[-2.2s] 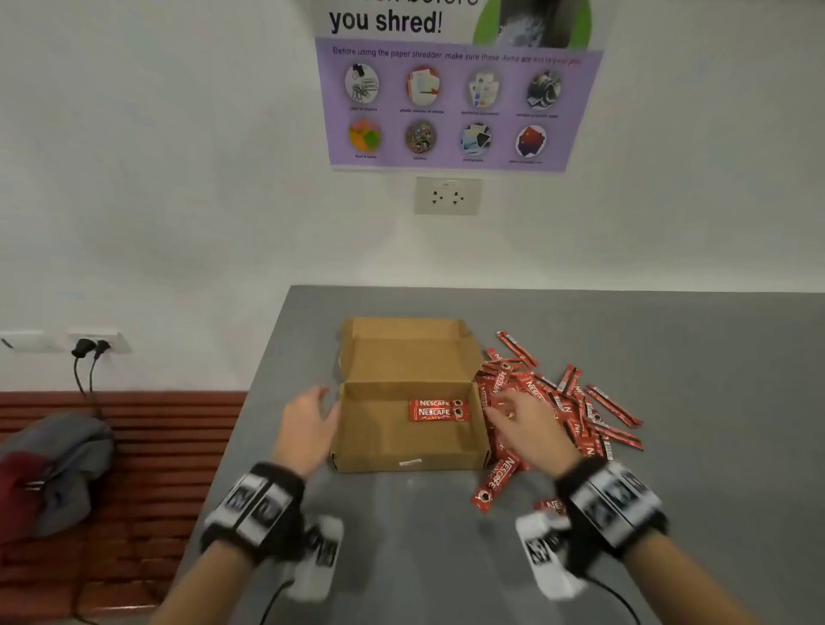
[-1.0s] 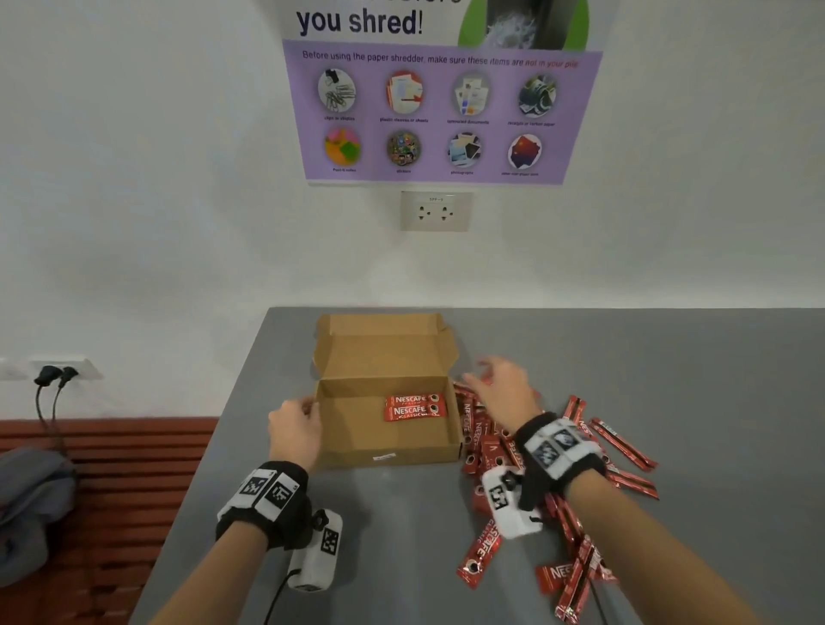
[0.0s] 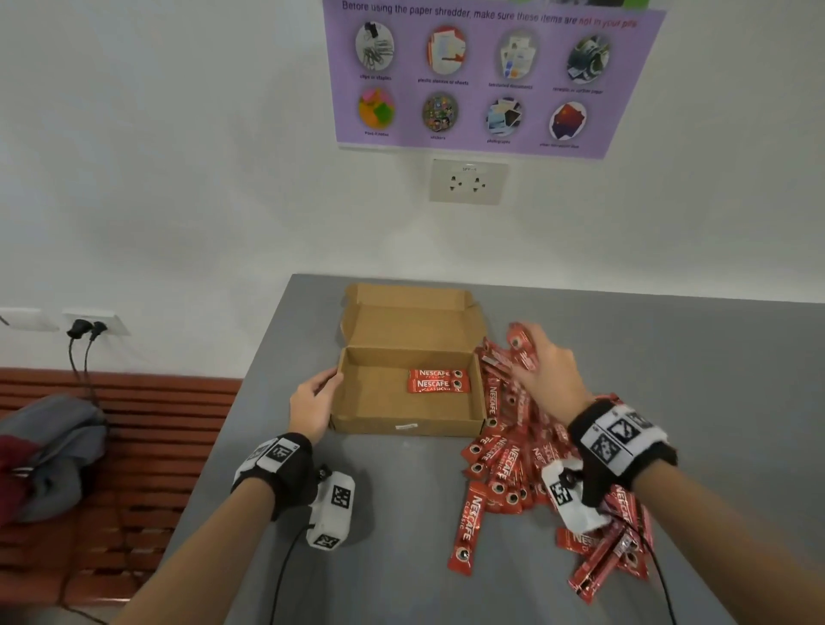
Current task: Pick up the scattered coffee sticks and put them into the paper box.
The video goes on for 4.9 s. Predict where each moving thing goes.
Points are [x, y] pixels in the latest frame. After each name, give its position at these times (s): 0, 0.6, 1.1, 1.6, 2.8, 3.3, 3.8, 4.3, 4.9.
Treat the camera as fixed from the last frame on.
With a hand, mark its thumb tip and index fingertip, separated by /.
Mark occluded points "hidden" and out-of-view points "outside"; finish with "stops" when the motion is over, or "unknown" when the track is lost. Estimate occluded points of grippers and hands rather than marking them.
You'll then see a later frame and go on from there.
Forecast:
bunch of red coffee sticks: [516, 363] [375, 371] [406, 388] [406, 388] [406, 388] hidden hidden hidden hidden
red Nescafe coffee stick: hidden [399, 428] [379, 514] [381, 498] hidden hidden hidden hidden hidden
bunch of red coffee sticks: [500, 474] [500, 474] [500, 474] hidden [492, 469] [443, 376] [440, 393] [440, 393] hidden
red Nescafe coffee stick: [468, 528] [468, 528] [468, 528] [468, 528] [468, 528] [468, 528] [468, 528] [461, 497] [421, 385]
right hand: [507, 365]/[509, 327] [370, 388]/[359, 337] [505, 395]/[503, 394] [393, 503]/[388, 484] [511, 469]/[475, 454] [444, 366]/[436, 346] [445, 469]/[454, 447] [442, 490]/[435, 446] [398, 375]/[396, 354]

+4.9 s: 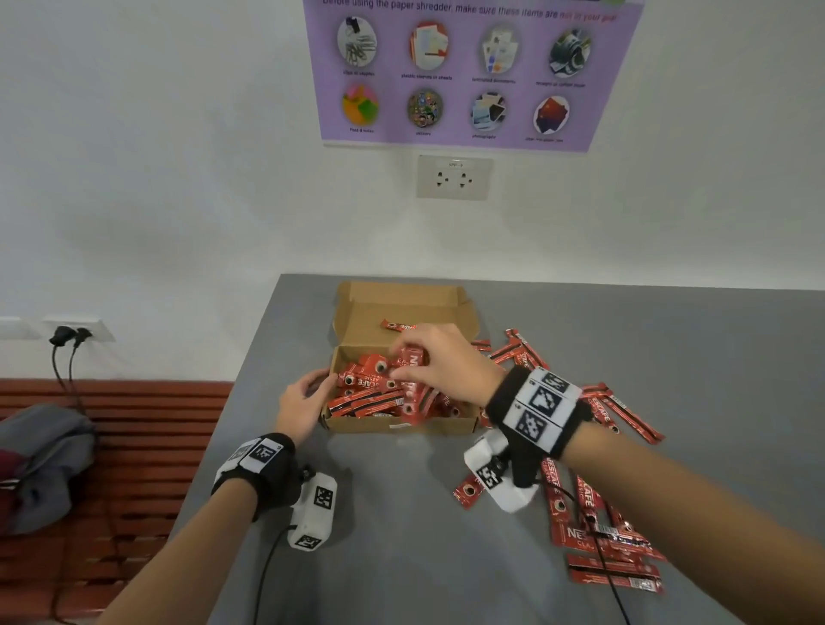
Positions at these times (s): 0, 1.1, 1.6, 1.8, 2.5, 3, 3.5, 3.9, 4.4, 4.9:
bunch of red coffee sticks: [513, 354] [494, 376] [424, 328] [401, 371] [401, 371] hidden hidden hidden hidden hidden
red Nescafe coffee stick: hidden hidden hidden hidden [345, 464] [355, 460] [359, 411] hidden hidden hidden
red Nescafe coffee stick: [477, 482] [477, 482] [477, 482] [477, 482] [477, 482] [477, 482] [477, 482] [477, 482] [475, 472] [519, 357]
right hand: [389, 372]/[387, 351] [478, 378]/[486, 358] [417, 332]/[418, 315] [405, 342]/[403, 326] [366, 433]/[359, 434] [377, 461]/[383, 458] [367, 423]/[364, 400] [386, 370]/[386, 355] [474, 482]/[466, 461] [518, 371]/[513, 360]

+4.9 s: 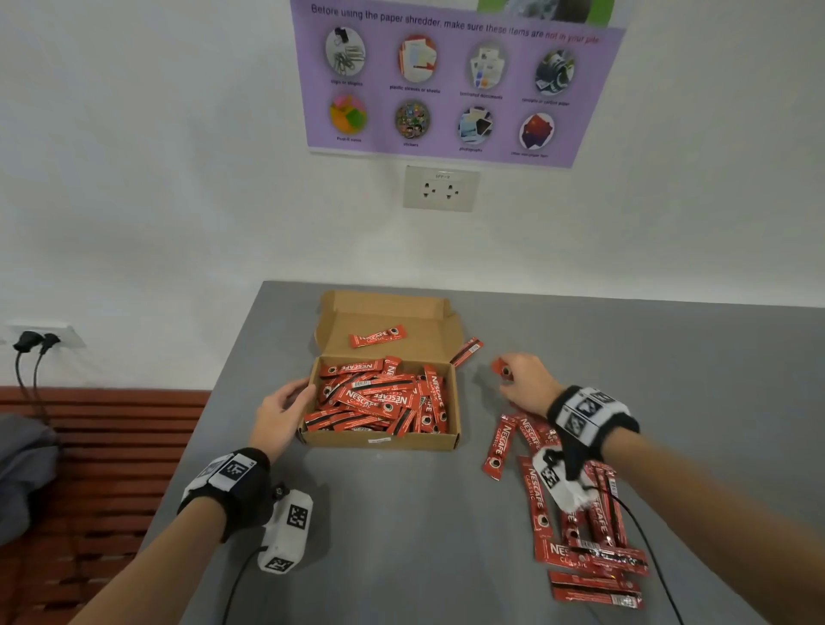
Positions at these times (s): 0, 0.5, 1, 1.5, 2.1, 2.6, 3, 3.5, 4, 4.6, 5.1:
red Nescafe coffee stick: [378, 336] [378, 336] [370, 335] [351, 370] [354, 368] [354, 368] [354, 368] hidden hidden hidden hidden
red Nescafe coffee stick: [504, 370] [470, 364] hidden hidden hidden hidden hidden hidden hidden hidden hidden
bunch of red coffee sticks: [580, 496] [580, 496] [580, 496] [580, 496] [553, 460] [494, 417] [395, 353] [367, 400] [367, 400] hidden hidden
pair of red coffee sticks: hidden hidden hidden hidden hidden hidden hidden [373, 501] [373, 501] [387, 409] [383, 427]
right hand: [502, 384]/[498, 372] [470, 367]/[473, 365] [367, 357]/[381, 349] [374, 359]/[362, 355] [527, 482]/[572, 421] [493, 429]/[500, 404] [399, 369]/[396, 352] [427, 425]/[421, 377] [418, 532]/[408, 484] [388, 425]/[404, 422] [449, 461]/[486, 392]

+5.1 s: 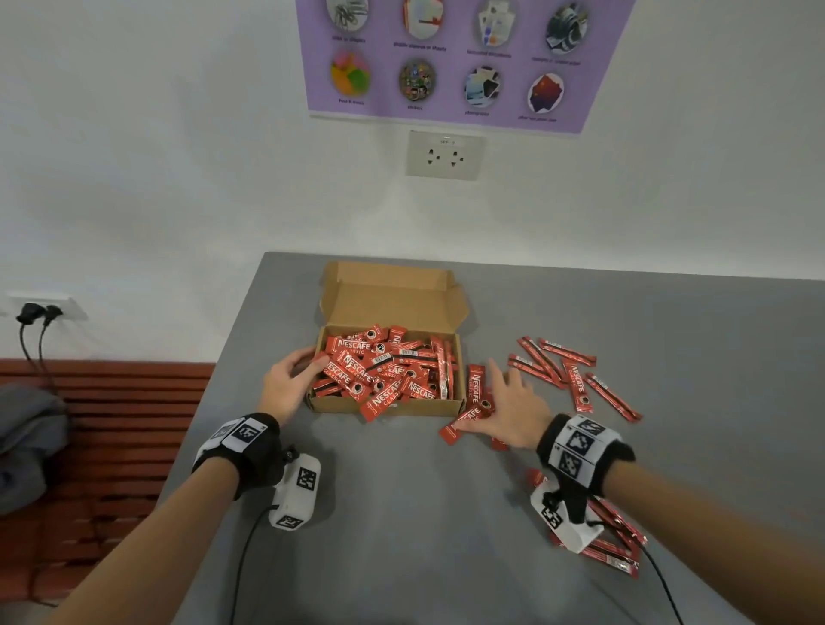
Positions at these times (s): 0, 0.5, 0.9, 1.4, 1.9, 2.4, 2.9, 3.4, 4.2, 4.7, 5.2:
small bunch of red coffee sticks: [472, 402] [477, 399] [479, 392] [499, 345] [416, 343] [427, 342] [427, 342] hidden hidden hidden hidden
red Nescafe coffee stick: [504, 427] [504, 427] [504, 427] [504, 427] [504, 427] [504, 427] [489, 418] [452, 366] hidden hidden hidden
bunch of red coffee sticks: [606, 531] [606, 531] [606, 531] [606, 531] [606, 531] [606, 531] [606, 531] [606, 531] [499, 439] [561, 332] [521, 357]
bunch of red coffee sticks: [563, 369] [563, 369] [563, 369] [563, 369] [563, 369] [563, 369] [563, 369] [563, 369] [563, 369] [544, 365] [519, 366]
right hand: [452, 426]/[489, 360] [469, 403]/[476, 373] [474, 397]/[479, 357] [496, 331]/[500, 328] [408, 352]/[405, 330] [421, 355]/[420, 350] [492, 424]/[490, 403] [460, 410]/[459, 378] [502, 457]/[497, 443] [533, 339]/[555, 344] [512, 377]/[525, 369]

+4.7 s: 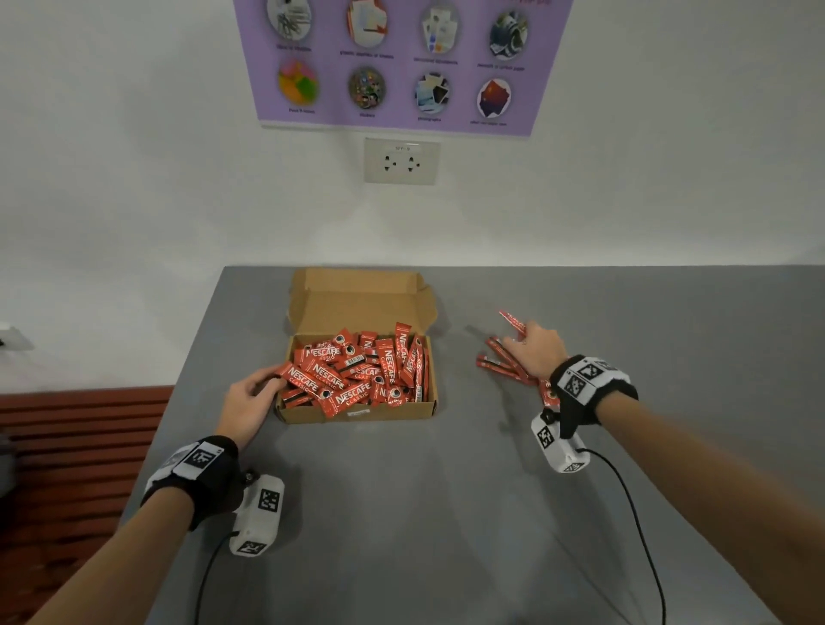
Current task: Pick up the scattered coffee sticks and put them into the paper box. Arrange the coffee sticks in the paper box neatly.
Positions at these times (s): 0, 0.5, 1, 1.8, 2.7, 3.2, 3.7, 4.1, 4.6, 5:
open brown cardboard box: [360, 366] [360, 366] [360, 366] [360, 366] [360, 366] [360, 366] [360, 366] [362, 368] [372, 385] [370, 384]
bunch of red coffee sticks: [523, 330] [488, 358] [376, 306] [344, 361] hidden hidden hidden hidden hidden hidden
bunch of red coffee sticks: [512, 363] [489, 366] [379, 314] [357, 364] hidden hidden hidden hidden hidden hidden
red Nescafe coffee stick: hidden hidden hidden [249, 355] [258, 364] [329, 324] [344, 332] hidden hidden hidden
pair of red coffee sticks: hidden hidden [513, 415] [513, 415] [458, 386] [453, 328] [384, 332] hidden hidden hidden
left hand: [280, 377]/[285, 365] [281, 379]/[285, 365] [280, 378]/[285, 366] [280, 378]/[284, 365] [259, 363]/[250, 359] [330, 328]/[332, 320] [335, 318]/[338, 307] [404, 399]/[405, 332] [396, 424]/[399, 360] [337, 357]/[348, 337]
right hand: [499, 338]/[520, 341] [481, 377]/[494, 368] [374, 324]/[374, 314] [515, 430]/[523, 372] [460, 412]/[465, 389] [459, 345]/[464, 346] [396, 334]/[401, 319] [426, 366]/[431, 350] [435, 385]/[441, 365] [378, 420]/[384, 359]

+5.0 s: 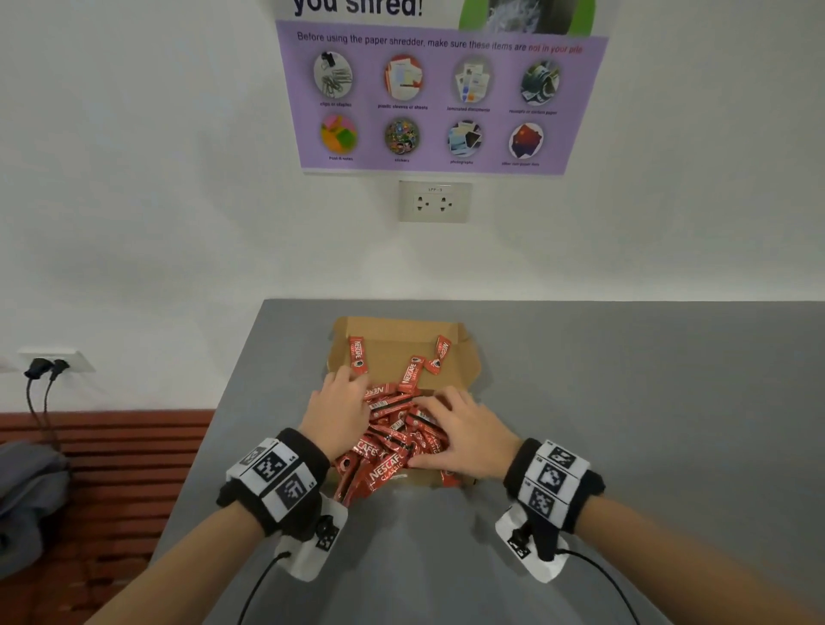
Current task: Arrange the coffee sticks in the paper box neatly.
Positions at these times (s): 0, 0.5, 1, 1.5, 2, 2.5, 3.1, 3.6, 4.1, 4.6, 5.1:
red Nescafe coffee stick: hidden [314, 560] [323, 564] [307, 499] [307, 499] [307, 499] [329, 531] [350, 359] hidden hidden hidden
red Nescafe coffee stick: hidden hidden [394, 505] [394, 505] [394, 505] [394, 505] [391, 505] [405, 416] hidden hidden hidden
left hand: [367, 395]/[377, 374] [359, 423]/[337, 431] [350, 546]/[345, 515] [362, 341]/[354, 330] [365, 340]/[366, 337] [342, 418]/[345, 426] [333, 528]/[327, 504] [367, 360]/[344, 358] [369, 373]/[366, 369] [368, 439]/[378, 380] [373, 438]/[379, 385]
right hand: [405, 464]/[412, 398] [414, 427]/[418, 407] [421, 409]/[415, 393] [428, 337]/[432, 334] [401, 369]/[408, 354] [411, 382]/[410, 372] [404, 516]/[412, 494] [415, 430]/[420, 423] [420, 371]/[420, 369] [405, 429]/[407, 380] [400, 426]/[397, 396]

